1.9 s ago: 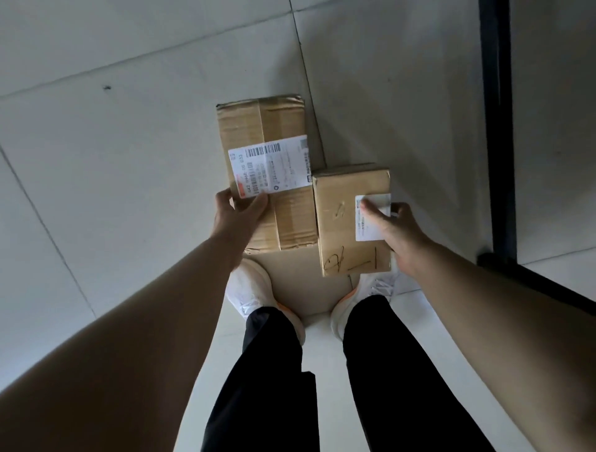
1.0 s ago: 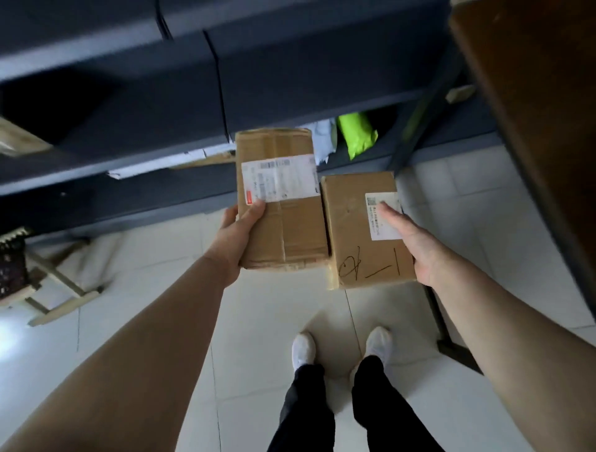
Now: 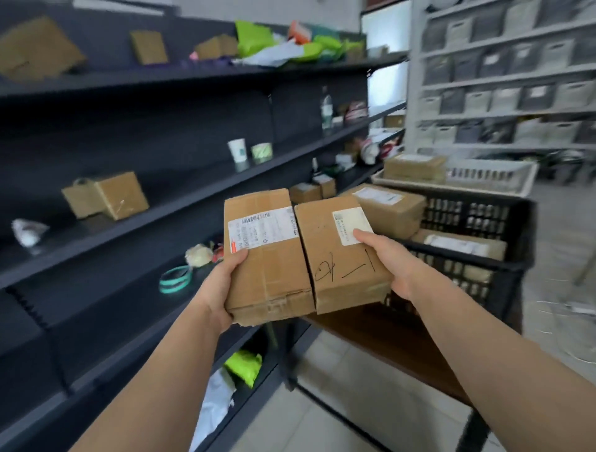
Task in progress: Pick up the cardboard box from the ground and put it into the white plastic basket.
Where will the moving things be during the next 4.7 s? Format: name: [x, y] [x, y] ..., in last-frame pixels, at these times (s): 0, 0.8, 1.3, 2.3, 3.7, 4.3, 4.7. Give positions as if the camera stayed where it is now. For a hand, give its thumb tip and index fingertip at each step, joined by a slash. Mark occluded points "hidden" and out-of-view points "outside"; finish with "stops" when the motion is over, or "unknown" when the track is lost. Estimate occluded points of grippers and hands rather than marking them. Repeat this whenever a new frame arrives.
large cardboard box with red-marked label: [266, 253] [437, 171] [454, 128] [494, 136] [486, 186] stops
cardboard box with black handwriting: [343, 252] [503, 213] [463, 225] stops
long cardboard box with yellow-marked label: [414, 169] [414, 169] [414, 169] [414, 169] [414, 169] [418, 164] [462, 182]
left hand: [250, 249]/[253, 262] [437, 159]/[416, 174] [452, 118]/[435, 134] [495, 137]/[488, 142] [454, 155]/[455, 151] [429, 152]/[417, 170] [460, 163]/[458, 177]
right hand: [351, 229]/[347, 240] [512, 183]/[504, 195] [491, 167]/[477, 181] [522, 135]/[507, 130] [463, 163]/[454, 166] [438, 151]/[427, 159] [472, 158]/[471, 161]

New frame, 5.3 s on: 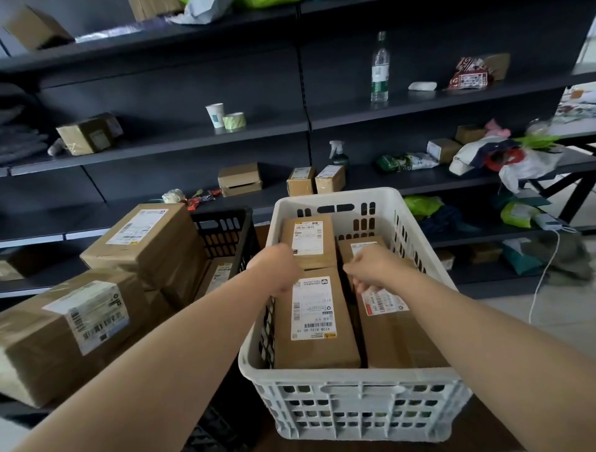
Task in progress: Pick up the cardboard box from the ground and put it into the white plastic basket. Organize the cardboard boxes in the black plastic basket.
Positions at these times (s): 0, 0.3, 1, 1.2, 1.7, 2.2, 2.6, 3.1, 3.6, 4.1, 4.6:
small cardboard box with white label: [308, 241] [303, 231] [310, 227] [325, 221] [368, 229] [371, 231] [377, 232] stops
taped cardboard box with white shipping label: [144, 240] [144, 240] [144, 240] [144, 240] [144, 240] [144, 240] [144, 240] [144, 240] [144, 240] [136, 229] [195, 220]
left hand: [293, 271]/[289, 277] [278, 265]/[284, 243] [299, 240]/[296, 238] [305, 222]/[298, 222] [327, 234]/[330, 238] [317, 269]/[315, 266] [300, 228]/[305, 228] [168, 211]/[179, 208] [95, 224]/[98, 219] [106, 237]/[109, 231] [174, 234]/[178, 227]
right hand: [347, 268]/[348, 277] [331, 249]/[337, 247] [337, 236]/[336, 236] [348, 218]/[349, 220] [381, 241]/[377, 228] [346, 247]/[349, 231] [322, 231]/[319, 222] [213, 240]/[206, 232] [163, 238]/[167, 241] [143, 237]/[151, 235] [210, 222]/[218, 219]

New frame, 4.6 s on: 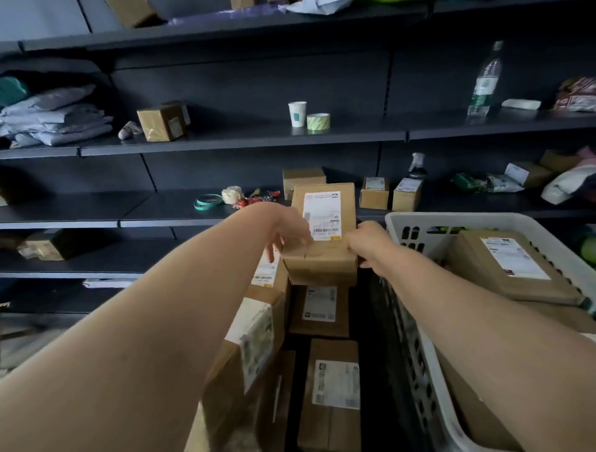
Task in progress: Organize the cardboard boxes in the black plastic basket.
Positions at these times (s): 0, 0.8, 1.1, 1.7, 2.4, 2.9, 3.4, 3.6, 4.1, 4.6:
cardboard box with black handwriting: [240, 354] [240, 354] [210, 356] [215, 358] [329, 350] [337, 388] [319, 376] [326, 379] [324, 381] [324, 376]
taped cardboard box with white shipping label: [321, 231] [325, 275] [317, 286] stops
left hand: [310, 247]/[302, 238] [279, 253]/[274, 244] [239, 281]/[224, 276] [231, 300]/[219, 280] [324, 345]/[315, 294] [298, 383]/[312, 357] [197, 408]/[229, 315] [217, 410]/[242, 324] [268, 352]/[273, 316] [297, 340]/[295, 344]
right hand: [344, 237]/[345, 232] [319, 275]/[316, 262] [283, 286]/[284, 296] [273, 297]/[265, 294] [357, 328]/[345, 312] [336, 393]/[324, 337] [315, 407]/[295, 336] [326, 411]/[307, 327] [323, 409]/[321, 319] [339, 350]/[341, 332]

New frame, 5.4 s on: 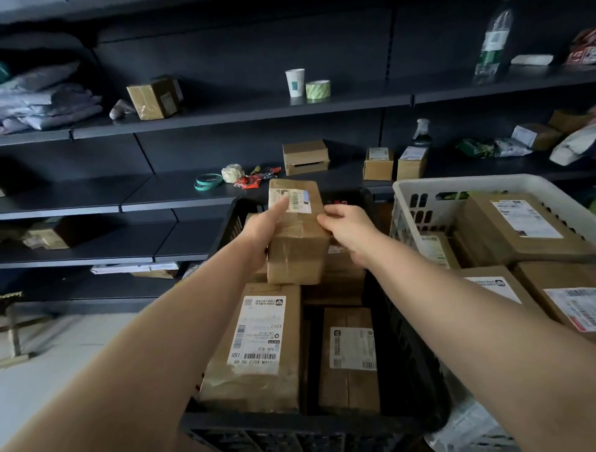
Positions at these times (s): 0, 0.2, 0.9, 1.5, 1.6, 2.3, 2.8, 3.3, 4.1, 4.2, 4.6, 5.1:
cardboard box with black handwriting: [297, 231] [292, 232] [300, 232] [300, 232] [300, 232] [300, 232] [300, 232] [280, 245] [318, 245] [320, 249] [344, 342] [343, 359]
narrow cardboard box with wraparound label: [350, 359] [350, 359] [349, 361] [336, 308] [335, 296] [353, 346] [345, 358] [345, 358] [345, 358] [345, 358] hidden hidden
left hand: [292, 201]/[292, 216] [287, 203]/[297, 185] [378, 337]/[334, 300] [375, 263]/[341, 230] [364, 244]/[334, 215] [322, 313]/[325, 319] [259, 283]/[256, 287] [246, 196]/[260, 221] [298, 237]/[275, 241] [307, 242]/[287, 248] [310, 327]/[305, 318] [266, 373]/[272, 293]
right hand: [317, 215]/[321, 206] [331, 223]/[325, 208] [374, 261]/[360, 243] [382, 232]/[372, 224] [381, 233]/[379, 230] [375, 312]/[377, 293] [346, 267]/[341, 251] [311, 209]/[311, 217] [336, 231]/[353, 220] [345, 220]/[342, 211] [361, 322]/[359, 292] [325, 372]/[314, 304]

